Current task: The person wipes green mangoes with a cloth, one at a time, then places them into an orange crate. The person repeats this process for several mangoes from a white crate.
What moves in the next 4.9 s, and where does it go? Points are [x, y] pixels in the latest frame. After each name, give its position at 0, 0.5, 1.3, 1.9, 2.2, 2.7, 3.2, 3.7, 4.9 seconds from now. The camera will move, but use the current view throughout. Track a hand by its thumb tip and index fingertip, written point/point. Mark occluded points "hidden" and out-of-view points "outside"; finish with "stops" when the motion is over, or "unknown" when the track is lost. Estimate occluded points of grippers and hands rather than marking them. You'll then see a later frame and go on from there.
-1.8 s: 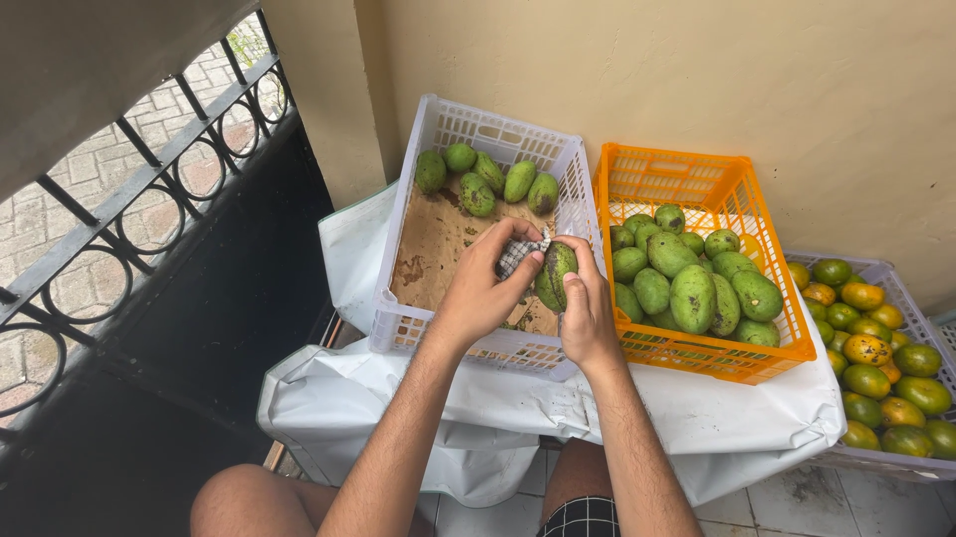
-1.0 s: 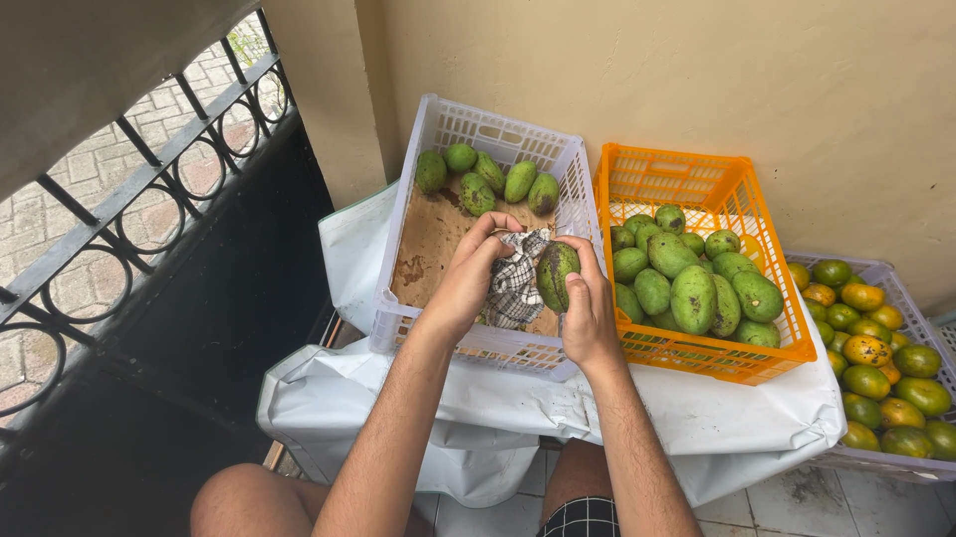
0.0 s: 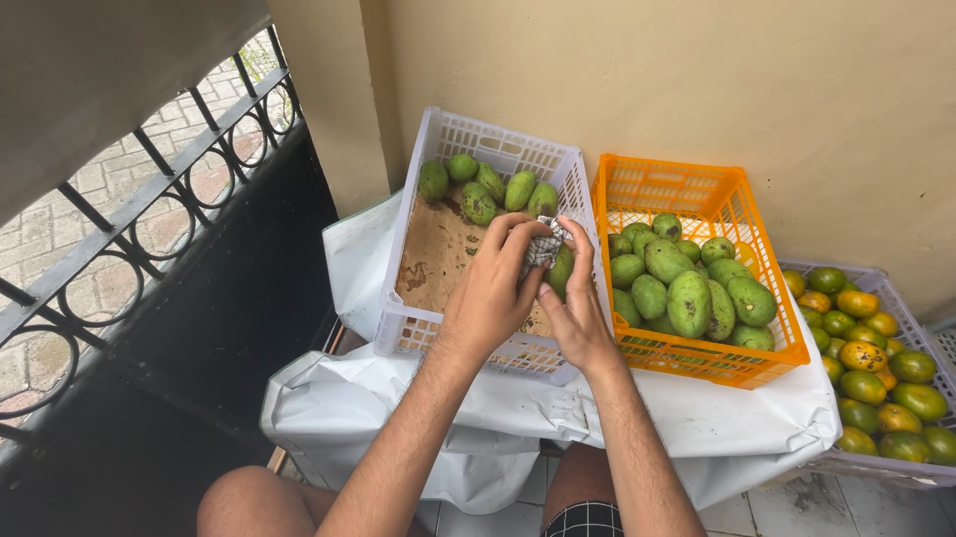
checkered cloth: [544, 248] [574, 291] [566, 283] [556, 252] [547, 249] [559, 262] [587, 271] [548, 237] [572, 259]
left hand: [543, 268]/[549, 233] [524, 294]/[530, 238] [556, 283]/[564, 223] [531, 279]/[552, 231] [531, 275]/[559, 239] [524, 285]/[559, 260] [557, 305]/[592, 289] [534, 266]/[556, 243] [553, 297]/[582, 269]
right hand: [539, 283]/[563, 212] [551, 286]/[562, 245] [560, 285]/[570, 226] [540, 291]/[562, 232] [525, 295]/[539, 249] [519, 291]/[570, 226] [530, 284]/[564, 243] [533, 283]/[570, 250] [547, 275]/[566, 244]

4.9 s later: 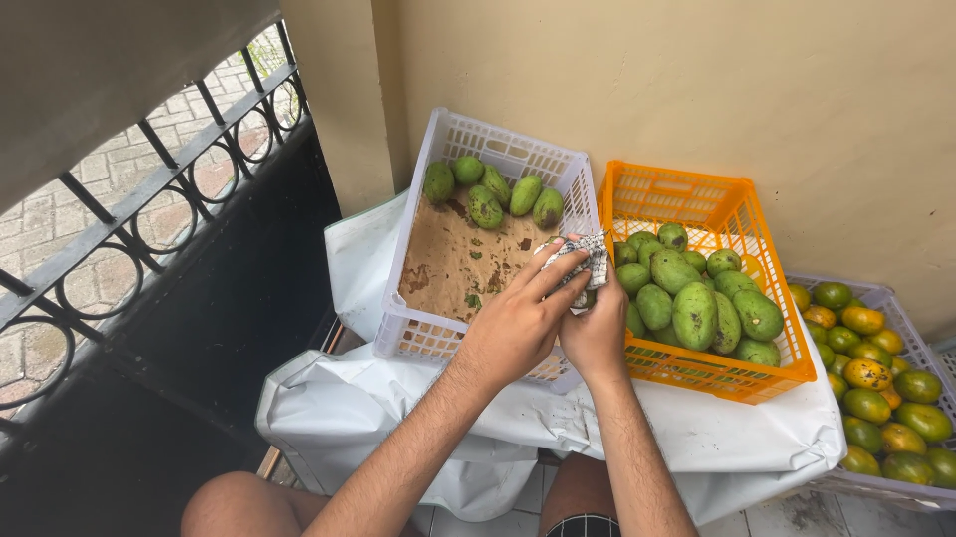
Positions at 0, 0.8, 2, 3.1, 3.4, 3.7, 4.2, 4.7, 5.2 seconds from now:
green mango with a dark scar: [565, 268] [555, 278] [559, 276] [542, 271] stops
checkered cloth: [580, 265] [539, 250] [521, 253] [517, 244] [518, 248] [521, 245] [519, 249] stops
left hand: [559, 303]/[589, 276] [520, 260]/[544, 238] [523, 258]/[540, 227] [519, 248]/[534, 223] [524, 257]/[537, 228] [524, 253]/[535, 223] [525, 258]/[533, 222] [525, 249]/[534, 217] [524, 247]/[533, 218]
right hand: [554, 281]/[573, 250] [528, 295]/[575, 238] [531, 289]/[571, 248] [559, 267]/[556, 234] [516, 296]/[545, 238] [545, 272]/[556, 230] [525, 287]/[552, 242] [560, 262]/[541, 244] [551, 269]/[531, 257]

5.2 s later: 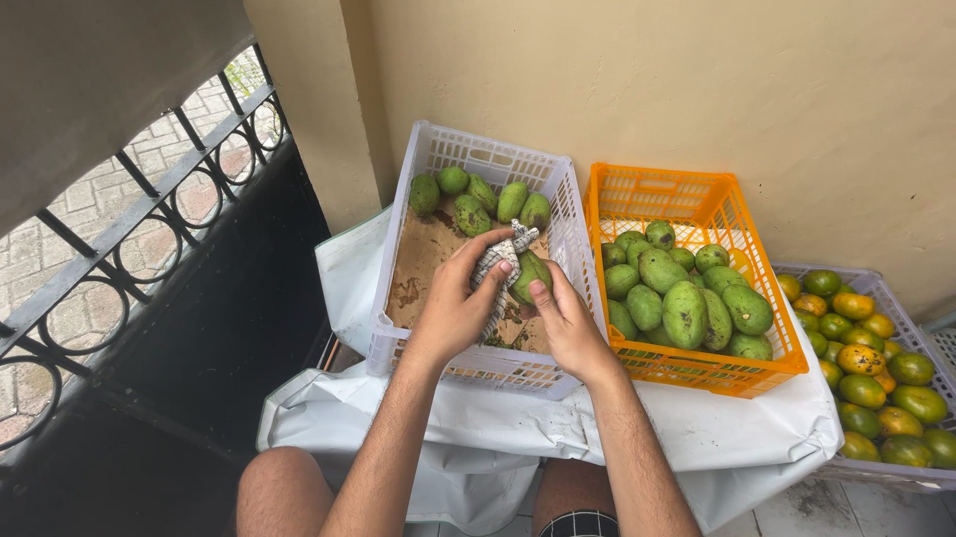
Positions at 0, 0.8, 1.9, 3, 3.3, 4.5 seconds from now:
checkered cloth: [500, 264] [503, 265] [503, 271] [518, 268] [516, 266] [551, 265]
left hand: [507, 258]/[514, 228] [511, 265]/[517, 229] [512, 265]/[515, 233] [515, 272]/[512, 244] [510, 273]/[509, 245] [560, 286]/[540, 258]
right hand: [535, 277]/[516, 265] [526, 282]/[523, 249] [552, 275]/[539, 252] [550, 273]/[530, 255] [507, 313]/[530, 261] [525, 319]/[533, 268]

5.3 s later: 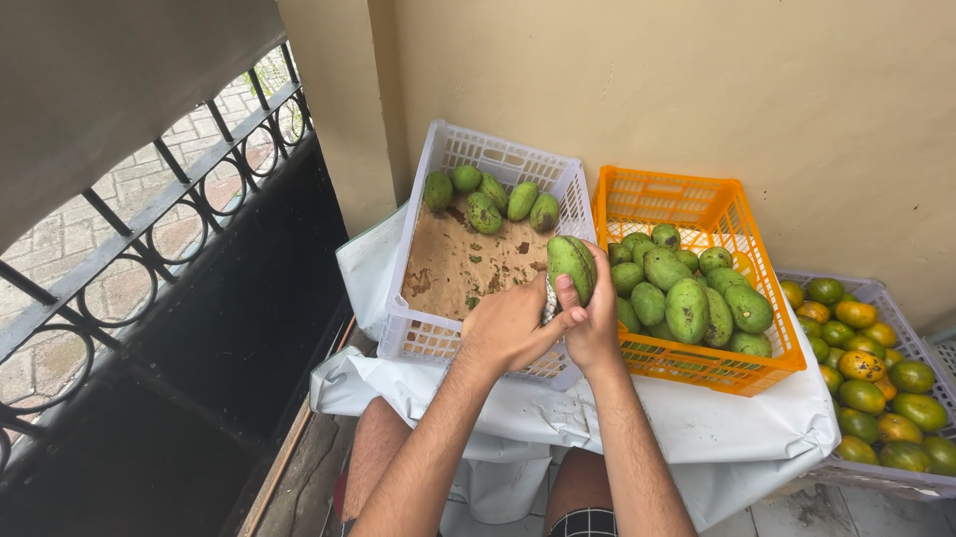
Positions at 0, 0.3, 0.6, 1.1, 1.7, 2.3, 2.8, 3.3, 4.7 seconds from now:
green mango with a dark scar: [571, 268] [580, 266] [587, 255] [565, 284] [562, 283] [559, 283] [565, 280] [587, 264] [564, 283]
checkered cloth: [551, 304] [554, 281] [552, 292] [550, 261] [559, 271] [532, 271] [528, 260] [566, 264] [551, 255]
left hand: [585, 301]/[547, 300] [566, 278]/[555, 284] [545, 283]/[558, 252] [538, 275]/[549, 251] [553, 293]/[567, 255] [536, 270]/[545, 249] [536, 275]/[527, 241] [551, 279]/[570, 254] [537, 257]/[562, 223]
right hand: [565, 277]/[574, 244] [560, 269]/[592, 231] [584, 271]/[610, 217] [538, 289]/[570, 243] [535, 300]/[573, 252] [531, 290]/[552, 243] [534, 289]/[564, 248] [549, 273]/[583, 232] [530, 296]/[559, 248]

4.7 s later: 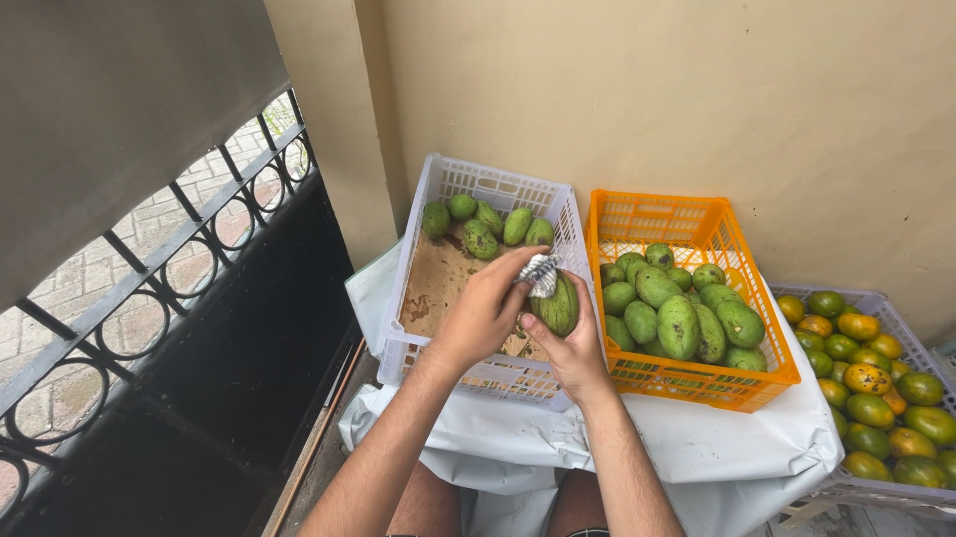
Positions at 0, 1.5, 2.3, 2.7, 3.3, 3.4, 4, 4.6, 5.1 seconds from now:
green mango with a dark scar: [554, 303] [566, 304] [546, 323] [542, 308] [553, 304] [546, 307] [543, 313] [534, 295] [549, 292]
checkered cloth: [539, 276] [554, 307] [554, 296] [526, 266] [546, 280] [531, 271] [543, 284] [506, 275] [526, 270]
left hand: [526, 279]/[548, 246] [549, 306]/[561, 284] [542, 298]/[563, 258] [517, 273]/[527, 260] [531, 289]/[543, 263] [522, 278]/[524, 279] [531, 292]/[521, 300] [495, 262]/[512, 293] [514, 271]/[538, 247]
right hand: [522, 316]/[550, 270] [533, 315]/[552, 276] [565, 303]/[545, 277] [519, 329]/[544, 279] [545, 312]/[555, 278] [524, 324]/[550, 280] [549, 299]/[539, 282] [534, 316]/[546, 271] [562, 302]/[557, 283]

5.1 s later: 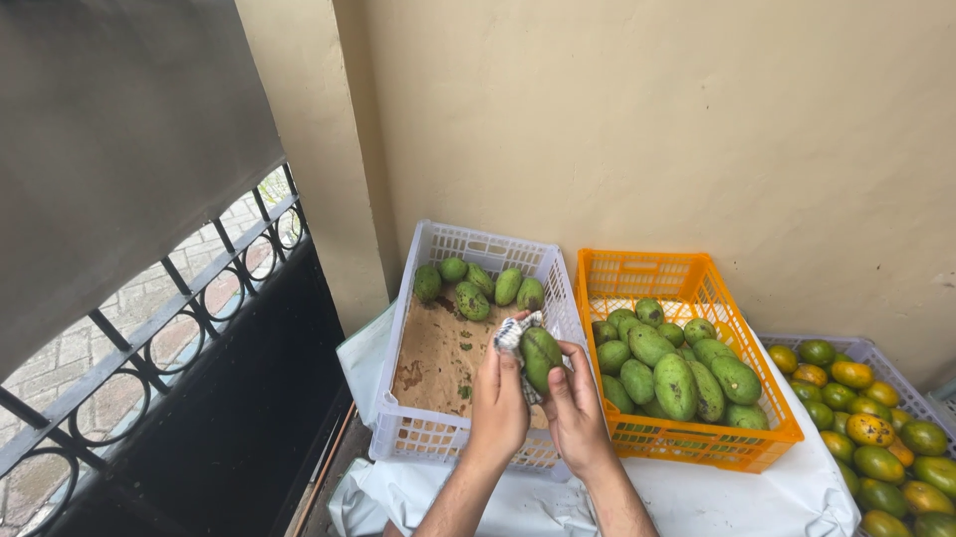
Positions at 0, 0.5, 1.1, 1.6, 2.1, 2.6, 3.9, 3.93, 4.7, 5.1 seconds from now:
green mango with a dark scar: [541, 359] [572, 346] [565, 353] [547, 363] [528, 374] hidden hidden hidden [553, 393] hidden
checkered cloth: [517, 340] [565, 370] [483, 368] [538, 378] [508, 334] [567, 383] [586, 405] [586, 416] [561, 373] [574, 396]
left hand: [504, 342]/[527, 316] [555, 389]/[543, 348] [465, 371]/[474, 362] [513, 395]/[536, 352] [508, 336]/[520, 350] [565, 379]/[578, 351] [577, 391]/[586, 389] [576, 391]/[586, 390] [546, 374]/[563, 347] [574, 408]/[596, 388]
right hand: [555, 370]/[548, 350] [604, 364]/[551, 345] [576, 367]/[579, 346] [520, 399]/[549, 337] [505, 400]/[533, 351] [541, 386]/[561, 351] [545, 393]/[547, 372] [542, 395]/[545, 374] [516, 409]/[543, 355] [521, 408]/[550, 355]

